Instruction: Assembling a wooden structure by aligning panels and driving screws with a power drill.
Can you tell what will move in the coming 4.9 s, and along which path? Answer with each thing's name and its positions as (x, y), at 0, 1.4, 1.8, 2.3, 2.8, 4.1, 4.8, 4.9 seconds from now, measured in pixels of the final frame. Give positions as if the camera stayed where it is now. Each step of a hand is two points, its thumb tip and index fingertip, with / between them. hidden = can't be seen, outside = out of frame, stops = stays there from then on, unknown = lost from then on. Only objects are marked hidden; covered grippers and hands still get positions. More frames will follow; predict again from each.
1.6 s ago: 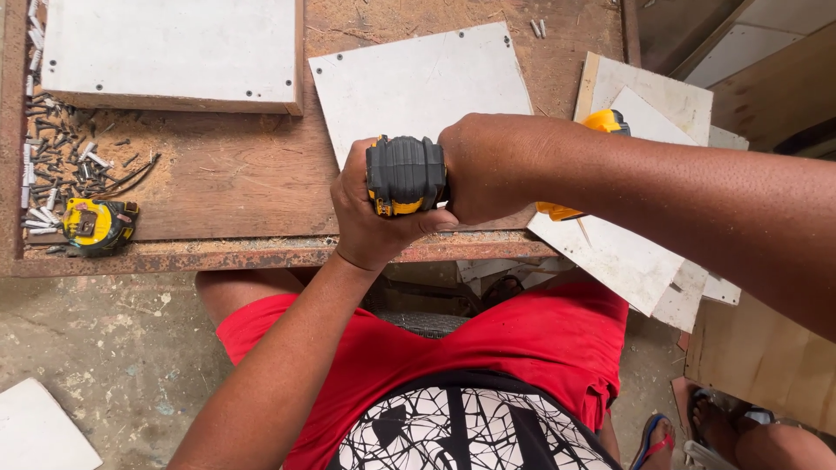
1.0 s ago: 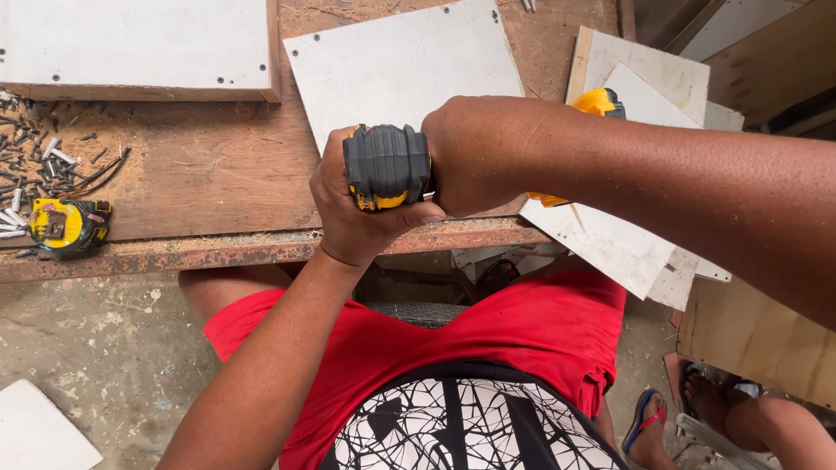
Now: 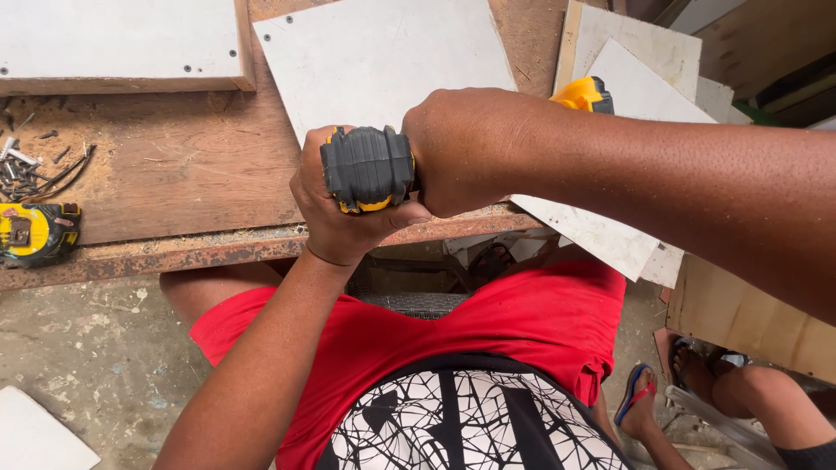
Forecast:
yellow and black cordless drill: (379, 167) (367, 180) (366, 179) (367, 165) (519, 107) (615, 144) stops
white-topped wooden box: (385, 70) (385, 70) (385, 70) (385, 70) (385, 70) (402, 92) stops
left hand: (423, 214)/(349, 137) (426, 217)/(360, 151) (424, 218)/(351, 152) (385, 260)/(293, 149) (362, 224)/(352, 189) (362, 221)/(314, 187) (328, 217)/(312, 188) (310, 197)/(301, 175)
right hand: (433, 192)/(447, 185) (417, 204)/(435, 180) (419, 203)/(431, 176) (434, 184)/(427, 168) (530, 143)/(533, 121) (496, 138)/(520, 100) (489, 149)/(515, 112) (488, 151)/(514, 113)

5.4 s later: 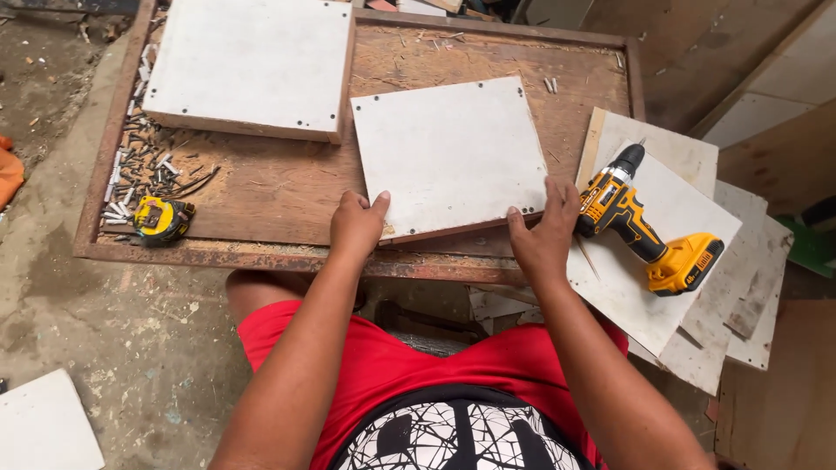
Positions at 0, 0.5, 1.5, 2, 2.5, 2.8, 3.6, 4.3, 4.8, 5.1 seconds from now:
white-topped wooden box: (449, 157) (457, 153) (457, 182) (452, 187) (461, 175) (440, 167) (436, 160) (446, 156) (448, 143) (453, 146)
left hand: (390, 196)/(370, 209) (389, 184)/(370, 194) (399, 232)/(390, 244) (409, 241)/(388, 252) (433, 239)/(414, 258) (429, 235)/(404, 253) (418, 212)/(376, 232) (452, 220)/(383, 221) (432, 210)/(396, 210) (430, 212)/(401, 212)
right hand: (514, 213)/(548, 180) (526, 232)/(558, 213) (462, 280)/(461, 271) (457, 263)/(455, 273) (459, 249)/(479, 250) (469, 230)/(478, 228) (485, 213)/(451, 197) (481, 210)/(450, 197) (474, 202)/(440, 198) (477, 202)/(441, 195)

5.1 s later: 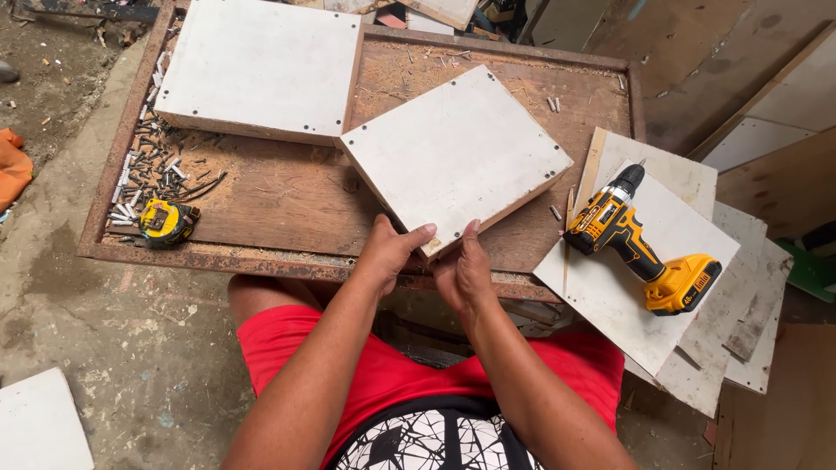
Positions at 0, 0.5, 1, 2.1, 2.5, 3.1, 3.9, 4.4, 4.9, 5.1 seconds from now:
yellow and black cordless drill: (631, 243) (631, 243) (631, 243) (631, 243) (622, 225) (674, 273) (578, 308) (562, 273) (547, 249) (542, 245)
left hand: (432, 223)/(403, 222) (430, 227)/(399, 219) (425, 221)/(385, 208) (318, 195)/(313, 178) (187, 164)/(197, 154) (149, 157)/(157, 137) (401, 218)/(404, 203) (445, 224)/(443, 224) stops
right hand: (479, 215)/(444, 207) (459, 221)/(460, 235) (447, 222)/(453, 237) (640, 255)/(662, 226) (611, 260)/(636, 228) (635, 277)/(625, 247) (538, 309)/(539, 302) (531, 296)/(540, 313) (516, 275)/(528, 292) (509, 271)/(524, 286)

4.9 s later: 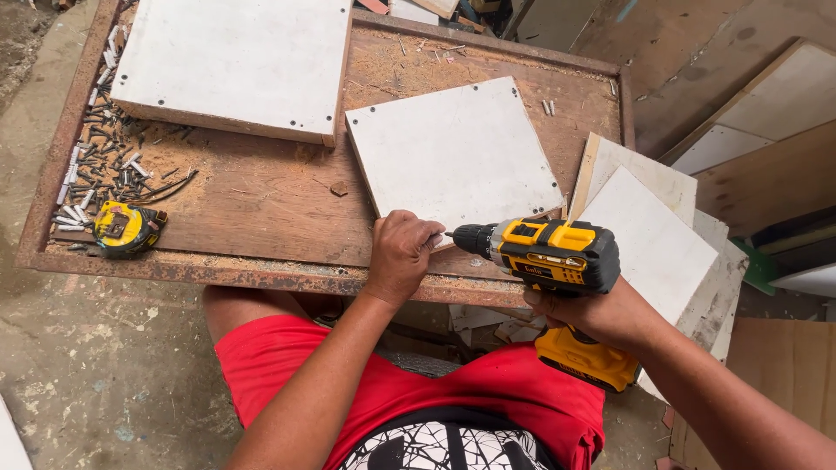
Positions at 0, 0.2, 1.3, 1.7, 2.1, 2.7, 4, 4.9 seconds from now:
yellow and black cordless drill: (559, 272) (556, 268) (552, 276) (549, 273) (558, 271) (555, 261) (547, 239) (499, 191)
left hand: (443, 236)/(441, 234) (441, 237)/(441, 236) (429, 244)/(427, 242) (428, 243)/(427, 242) (442, 238)/(441, 238) (439, 238)/(442, 240) (441, 244)/(442, 224) (533, 225)/(484, 169)
right hand: (526, 296)/(537, 313) (520, 293)/(534, 308) (519, 301)/(533, 318) (516, 300)/(530, 314) (523, 298)/(536, 312) (521, 290)/(532, 300) (522, 274)/(535, 275) (509, 236)/(497, 228)

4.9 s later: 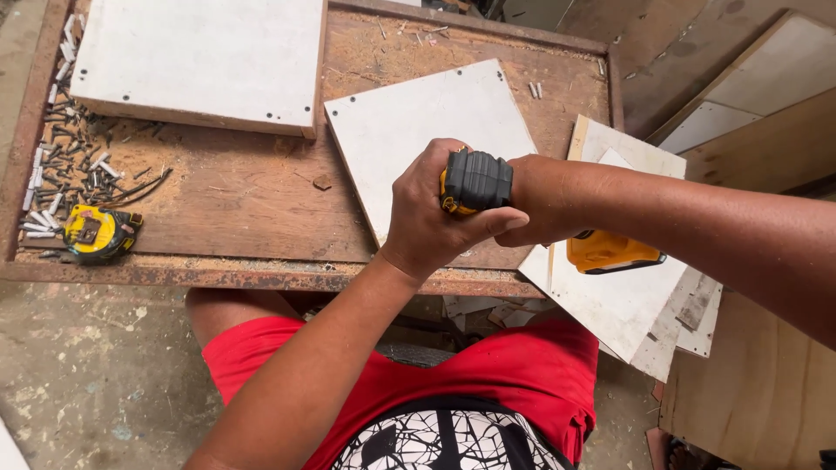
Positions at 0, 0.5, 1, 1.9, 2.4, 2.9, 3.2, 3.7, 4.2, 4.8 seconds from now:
yellow and black cordless drill: (486, 185) (491, 204) (486, 205) (480, 201) (479, 201) (478, 196) (478, 197) (473, 200) (471, 199) (466, 205)
right hand: (498, 230)/(486, 221) (500, 249)/(489, 234) (502, 247)/(497, 240) (499, 243)/(495, 236) (503, 241)/(497, 236) (509, 236)/(498, 233) (511, 233)/(501, 229) (489, 251)/(516, 236) stops

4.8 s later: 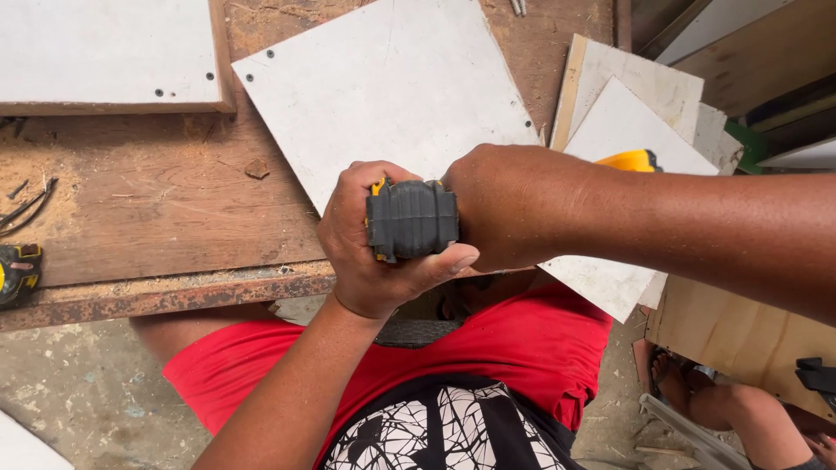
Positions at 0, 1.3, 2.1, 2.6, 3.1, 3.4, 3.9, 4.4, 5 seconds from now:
yellow and black cordless drill: (422, 219) (420, 227) (615, 185) (597, 198) (597, 187) (654, 206) (611, 195) (594, 189) (614, 212)
left hand: (472, 252)/(405, 185) (402, 257)/(373, 224) (403, 234)/(398, 200) (385, 237)/(374, 235) (383, 231)/(371, 230) (382, 238)/(378, 242) (366, 288)/(326, 255) (363, 256)/(323, 203) (302, 228)/(286, 206)
right hand: (453, 266)/(486, 245) (480, 255)/(472, 242) (612, 216)/(625, 169) (586, 221)/(615, 169) (589, 217)/(618, 165) (608, 230)/(632, 203) (606, 227)/(633, 177) (595, 213)/(616, 163) (543, 230)/(555, 198)

